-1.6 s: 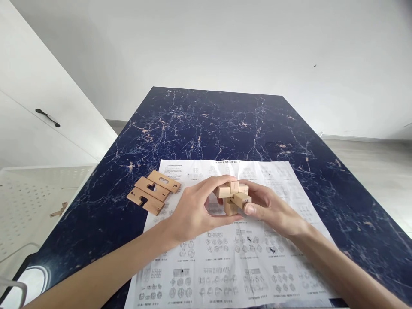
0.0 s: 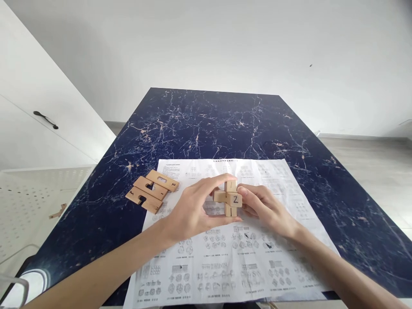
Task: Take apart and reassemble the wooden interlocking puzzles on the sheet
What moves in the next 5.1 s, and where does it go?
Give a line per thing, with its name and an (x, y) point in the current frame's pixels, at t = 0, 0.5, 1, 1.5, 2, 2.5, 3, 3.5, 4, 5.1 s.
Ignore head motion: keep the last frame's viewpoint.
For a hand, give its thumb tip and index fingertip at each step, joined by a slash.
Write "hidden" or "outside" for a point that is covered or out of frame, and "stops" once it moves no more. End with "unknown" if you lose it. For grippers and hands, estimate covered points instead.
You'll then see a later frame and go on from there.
flat notched wooden piece marked 3: (143, 200) (143, 200) (143, 200) (143, 200) (148, 206) hidden hidden hidden (208, 191) (191, 175)
flat notched wooden piece marked 1: (151, 189) (151, 189) (151, 189) (151, 189) (153, 191) (170, 177) (199, 184) (213, 189) (219, 185) (218, 190)
flat slotted wooden piece marked 2: (162, 180) (162, 180) (162, 180) (162, 180) (163, 182) (177, 177) (207, 180) (221, 182) (230, 183) (229, 182)
pale notched wooden block marked 1: (230, 198) (241, 172) (283, 161) (289, 165) stops
pale notched wooden block marked 2: (234, 199) (241, 172) (284, 161) (291, 165) stops
pale notched wooden block marked 3: (228, 197) (241, 172) (283, 161) (286, 165) stops
left hand: (244, 226)/(239, 180) (239, 208)/(227, 164) (233, 198)/(226, 175) (215, 201)/(215, 186) (169, 206)/(138, 173) (185, 193)/(177, 165) (215, 199)/(210, 169) (232, 202)/(227, 171) (224, 217)/(222, 165) (209, 170)/(199, 179)
right hand: (237, 188)/(248, 212) (249, 168)/(245, 192) (277, 153)/(278, 159) (254, 162)/(253, 172) (245, 172)/(246, 183) (246, 174)/(245, 184) (236, 181)/(234, 188) (229, 180)/(231, 190) (233, 168)/(240, 184) (235, 182)/(230, 184)

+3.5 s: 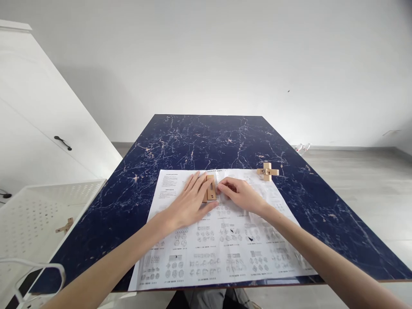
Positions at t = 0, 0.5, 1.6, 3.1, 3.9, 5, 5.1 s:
flat notched wooden piece marked 3: hidden (200, 195) (186, 181) (209, 179) (206, 180) (205, 185) (205, 185)
flat slotted wooden piece marked 2: (211, 188) (218, 188) (219, 188) (219, 169) (218, 172) (216, 177) (215, 177)
left hand: (220, 204)/(217, 179) (213, 216)/(212, 174) (199, 177)/(192, 184) (206, 182)/(210, 174) (205, 182)/(210, 176) (207, 186)/(210, 183) (208, 187)/(210, 184)
right hand: (217, 185)/(220, 194) (219, 175)/(227, 189) (223, 187)/(220, 190) (225, 179)/(218, 172) (225, 184)/(216, 168) (225, 191)/(214, 172) (225, 191)/(215, 172)

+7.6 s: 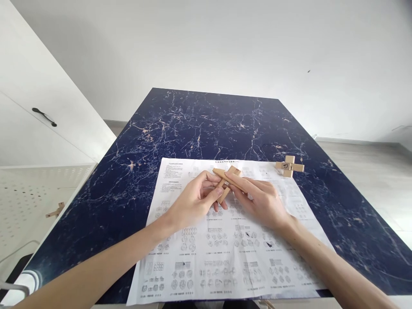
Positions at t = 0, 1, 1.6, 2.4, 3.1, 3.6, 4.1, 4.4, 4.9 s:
flat notched wooden piece marked 3: (229, 184) (218, 170) (212, 167) (213, 165) (209, 162) (214, 168) (217, 169) stops
flat notched wooden piece marked 1: (218, 192) (218, 192) (218, 192) (223, 183) (238, 167) (234, 161) (234, 167) stops
flat slotted wooden piece marked 2: (229, 179) (219, 166) (213, 164) (213, 162) (209, 159) (214, 163) stops
left hand: (230, 188)/(224, 188) (218, 176)/(215, 175) (213, 171)/(213, 170) (213, 169)/(212, 171) (210, 167)/(209, 168) (217, 171)/(217, 170) (218, 172)/(216, 173) stops
right hand: (234, 188)/(222, 174) (233, 189)/(233, 174) (219, 206)/(213, 189) (225, 184)/(232, 183) (241, 168)/(242, 173) (239, 172)/(235, 170) stops

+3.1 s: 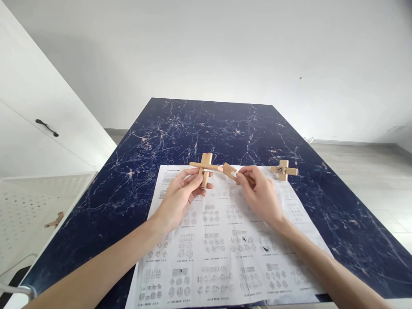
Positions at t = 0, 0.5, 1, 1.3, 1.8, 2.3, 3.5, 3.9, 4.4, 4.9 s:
flat notched wooden piece marked 3: (205, 169) (210, 175) (213, 177) (213, 178) (213, 177) (215, 182) (223, 181) (222, 178) (298, 192) (305, 189)
flat notched wooden piece marked 1: (232, 173) (227, 170) (226, 175) (225, 176) (228, 176) (222, 177) (220, 179) (218, 176) (300, 193) (308, 189)
flat slotted wooden piece marked 2: (206, 167) (211, 170) (212, 172) (212, 172) (213, 171) (216, 175) (223, 181) (223, 179) (301, 191) (306, 189)
left hand: (206, 174)/(206, 175) (212, 178)/(214, 177) (214, 179)/(212, 180) (215, 181)/(212, 182) (214, 180)/(211, 182) (216, 183)/(212, 185) (219, 188)/(217, 193) (217, 185)/(220, 188) (218, 187)/(219, 187) (216, 183)/(215, 182)
right hand: (237, 175)/(238, 179) (234, 178)/(230, 177) (234, 181)/(232, 177) (235, 180)/(234, 176) (236, 179)/(233, 177) (233, 180)/(230, 180) (231, 184)/(233, 186) (232, 182)/(230, 183) (325, 193)/(319, 194) (329, 197)/(335, 200)

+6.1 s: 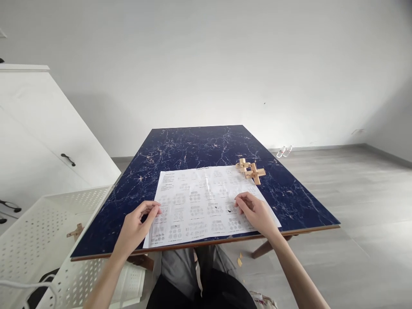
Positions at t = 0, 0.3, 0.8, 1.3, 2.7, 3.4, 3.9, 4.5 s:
pale notched wooden block marked 1: (243, 165) (243, 165) (243, 165) (243, 165) (235, 164) (194, 177) (193, 176) (195, 178)
pale notched wooden block marked 2: (244, 165) (244, 165) (244, 165) (244, 165) (235, 164) (193, 177) stops
pale notched wooden block marked 3: (241, 165) (241, 165) (241, 165) (241, 165) (235, 164) (197, 177) (196, 176) (199, 178)
left hand: (160, 207)/(160, 209) (155, 208)/(156, 210) (154, 207)/(155, 211) (154, 207)/(156, 211) (154, 205)/(155, 210) (197, 187)/(201, 176) (196, 180)/(196, 173) (200, 185)/(198, 170)
right hand: (235, 197)/(236, 204) (234, 198)/(235, 206) (234, 195)/(235, 204) (236, 197)/(237, 196) (224, 165)/(234, 162) (199, 171)/(202, 177) (196, 174)/(197, 173) (199, 177)/(199, 177)

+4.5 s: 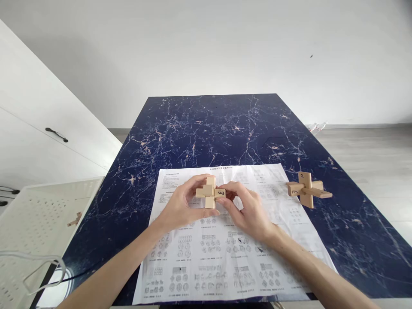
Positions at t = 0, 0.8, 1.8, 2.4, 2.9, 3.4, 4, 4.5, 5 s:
pale notched wooden block marked 1: (210, 192) (208, 196) (209, 197) (200, 189) (191, 183) (204, 193) (212, 192) (193, 185) (199, 203)
pale notched wooden block marked 2: (207, 191) (208, 198) (203, 198) (222, 187) (214, 199) (214, 201) stops
pale notched wooden block marked 3: (216, 192) (215, 202) (201, 190) (206, 191) (198, 185) (210, 197) (221, 191) (216, 180) (217, 195)
left hand: (220, 214)/(215, 180) (207, 194)/(218, 207) (217, 210)/(218, 194) (205, 180)/(215, 188) (193, 172)/(202, 179) (208, 185)/(214, 194) (214, 197)/(223, 189) (200, 182)/(198, 188) (196, 196)/(191, 185)
right hand: (219, 197)/(218, 194) (217, 207)/(212, 202) (216, 205)/(221, 199) (222, 192)/(219, 188) (215, 190)/(219, 191) (212, 199)/(222, 211) (221, 185)/(234, 204) (224, 184)/(238, 198) (231, 209)/(232, 204)

